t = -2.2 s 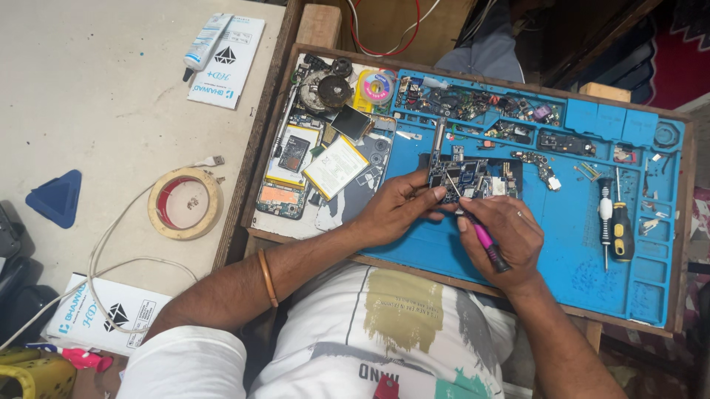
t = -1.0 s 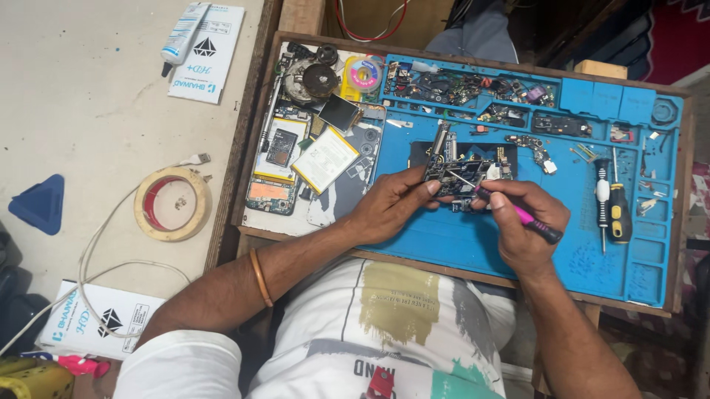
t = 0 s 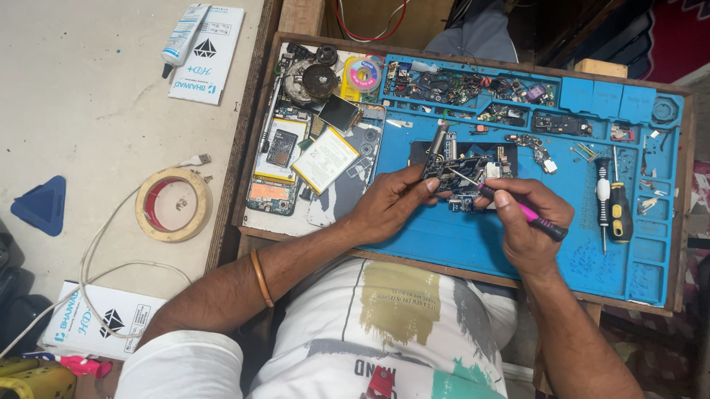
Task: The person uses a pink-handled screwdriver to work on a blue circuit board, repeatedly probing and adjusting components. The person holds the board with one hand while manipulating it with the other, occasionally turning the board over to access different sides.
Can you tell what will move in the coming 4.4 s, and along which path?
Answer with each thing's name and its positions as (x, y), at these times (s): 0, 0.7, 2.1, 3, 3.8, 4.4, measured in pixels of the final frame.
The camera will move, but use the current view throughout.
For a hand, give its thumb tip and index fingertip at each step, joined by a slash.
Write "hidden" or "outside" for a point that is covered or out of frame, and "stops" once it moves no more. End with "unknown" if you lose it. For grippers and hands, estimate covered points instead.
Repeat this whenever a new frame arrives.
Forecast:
pink-handled screwdriver: (515, 206) (504, 211) (471, 219) (510, 207) (501, 212) (511, 203)
blue circuit board: (455, 174) (445, 162) (443, 159) (436, 166) (448, 173) (453, 175)
left hand: (432, 183)/(451, 178) (423, 169)/(443, 162) (421, 170)/(440, 159) (424, 167)/(434, 161) (430, 178)/(443, 168) (433, 185)/(448, 171)
right hand: (500, 193)/(492, 183) (483, 194)/(481, 182) (453, 206)/(456, 192) (491, 194)/(495, 179) (476, 200)/(485, 186) (491, 197)/(491, 183)

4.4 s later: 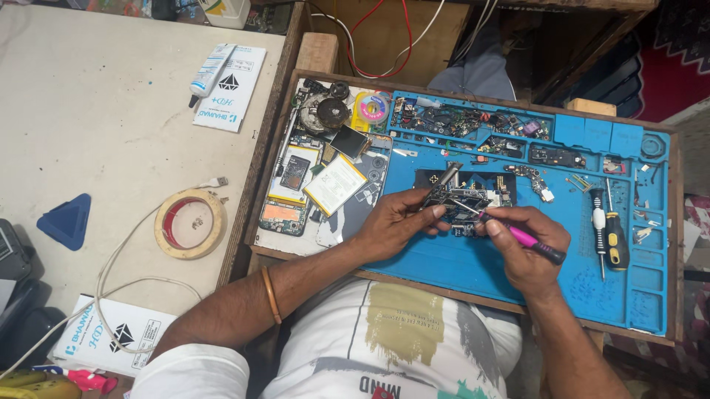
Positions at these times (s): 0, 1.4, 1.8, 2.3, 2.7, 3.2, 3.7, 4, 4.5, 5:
pink-handled screwdriver: (511, 231) (480, 239) (471, 248) (517, 220) (515, 212) (522, 206) (534, 206) stops
blue circuit board: (456, 203) (454, 193) (449, 191) (441, 184) (450, 195) (461, 205) (470, 203) stops
left hand: (437, 211)/(451, 199) (432, 207)/(449, 189) (430, 202)/(443, 184) (426, 194)/(435, 178) (436, 210)/(447, 183) (440, 222)/(457, 191) (438, 217)/(450, 192) (437, 212)/(448, 192) stops
right hand: (492, 224)/(492, 211) (463, 227)/(469, 215) (458, 236)/(459, 223) (500, 208)/(501, 194) (494, 206)/(498, 186) (492, 208)/(501, 187) (503, 206)/(515, 185) (508, 205)/(510, 184) (498, 216)/(508, 187) (497, 218)/(510, 190)

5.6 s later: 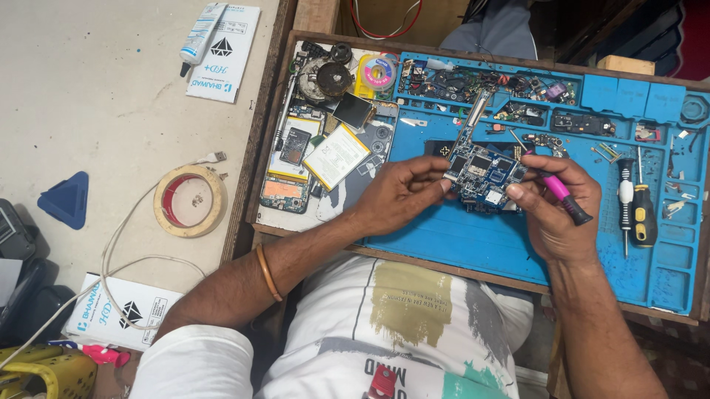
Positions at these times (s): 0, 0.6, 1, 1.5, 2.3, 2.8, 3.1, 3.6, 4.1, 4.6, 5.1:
pink-handled screwdriver: (551, 181) (547, 183) (543, 182) (526, 197) (509, 208) (517, 198) (514, 202) (507, 205) (506, 201) (497, 206) (513, 194)
blue circuit board: (485, 175) (481, 180) (477, 182) (455, 189) (445, 198) (449, 193) (445, 196) (442, 203) (441, 200) (437, 198) (450, 189)
left hand: (444, 186)/(454, 170) (443, 193)/(447, 179) (431, 195)/(444, 183) (433, 157)/(429, 135) (428, 156)/(427, 133) (423, 152)/(430, 137) (429, 152)/(425, 148) (424, 153)/(423, 144) (424, 151)/(422, 144) (415, 152)/(421, 140) (427, 153)/(423, 137)
right hand: (514, 192)/(527, 162) (514, 192)/(522, 162) (511, 191)/(518, 164) (490, 205)/(497, 184) (473, 212)/(479, 190) (481, 204)/(488, 182) (479, 208)/(485, 185) (476, 212)/(478, 189) (475, 215)/(475, 187) (468, 217)/(469, 192) (481, 204)/(484, 180)

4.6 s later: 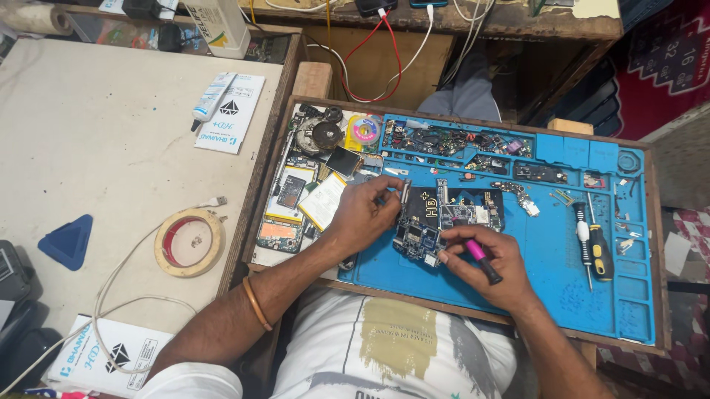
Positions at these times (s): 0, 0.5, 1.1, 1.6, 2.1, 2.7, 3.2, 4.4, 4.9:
pink-handled screwdriver: (473, 246) (485, 235) (480, 246) (479, 245) (509, 218) (502, 223) (504, 223) (471, 249) (466, 251)
blue circuit board: (419, 239) (430, 231) (429, 236) (424, 239) (454, 215) (453, 217) (451, 216) (429, 209) (426, 207)
left hand: (398, 198)/(403, 188) (409, 199)/(405, 185) (407, 194)/(407, 190) (407, 195)/(405, 192) (423, 223)/(433, 199) (421, 225)/(424, 218) (421, 227)/(420, 174) (418, 213)/(428, 205) (415, 207)/(427, 204)
right hand: (447, 257)/(447, 234) (458, 245)/(459, 223) (450, 252)/(451, 230) (451, 253)/(454, 230) (484, 227)/(490, 199) (477, 236)/(479, 204) (476, 234)/(482, 204) (458, 248)/(457, 221) (453, 249)/(451, 224)

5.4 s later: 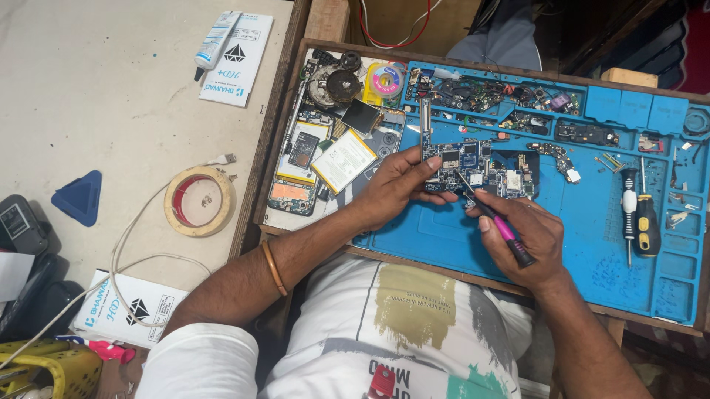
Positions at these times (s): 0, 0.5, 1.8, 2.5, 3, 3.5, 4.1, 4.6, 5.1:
pink-handled screwdriver: (497, 222) (497, 228) (508, 217) (519, 220) (529, 212) (488, 222) (526, 213) (547, 202) (551, 200)
blue circuit board: (453, 165) (456, 168) (455, 176) (466, 184) (461, 179) (466, 171) (458, 165) stops
left hand: (435, 160)/(452, 164) (436, 163)/(453, 168) (439, 169)/(456, 172) (452, 195)/(463, 185) (449, 193)/(459, 181) (450, 199)/(463, 178) (444, 187)/(457, 167) (446, 185)/(454, 168) (442, 179)/(451, 164)
right hand: (481, 219)/(480, 193) (481, 221)/(477, 196) (493, 211)/(492, 186) (504, 209)/(498, 192) (515, 201)/(508, 187) (474, 212)/(474, 187) (508, 212)/(500, 191) (538, 210)/(532, 201) (540, 206)/(536, 199)

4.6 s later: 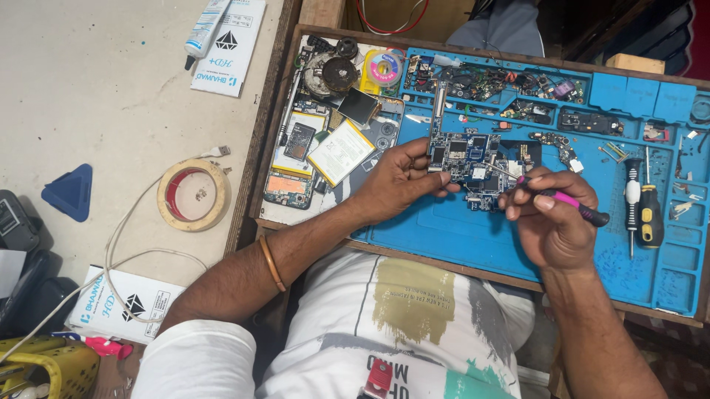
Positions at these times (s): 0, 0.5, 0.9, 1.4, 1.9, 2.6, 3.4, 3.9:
pink-handled screwdriver: (550, 194) (555, 191) (559, 183) (541, 180) (531, 182) (532, 186) (530, 188) (548, 205)
blue circuit board: (458, 156) (455, 156) (454, 158) (457, 162) (464, 174) (461, 173) (460, 174) (449, 151)
left hand: (446, 176)/(455, 158) (442, 170)/(451, 155) (441, 169)/(450, 154) (444, 172)/(453, 161) (452, 193)/(461, 177) (452, 190)/(459, 175) (450, 186)/(455, 169) (442, 167)/(445, 153)
right hand: (541, 202)/(535, 193) (543, 198)/(539, 191) (555, 184)/(546, 176) (509, 184)/(517, 160) (491, 188)/(508, 163) (503, 183)/(504, 162) (498, 191)/(502, 178) (534, 197)/(529, 163)

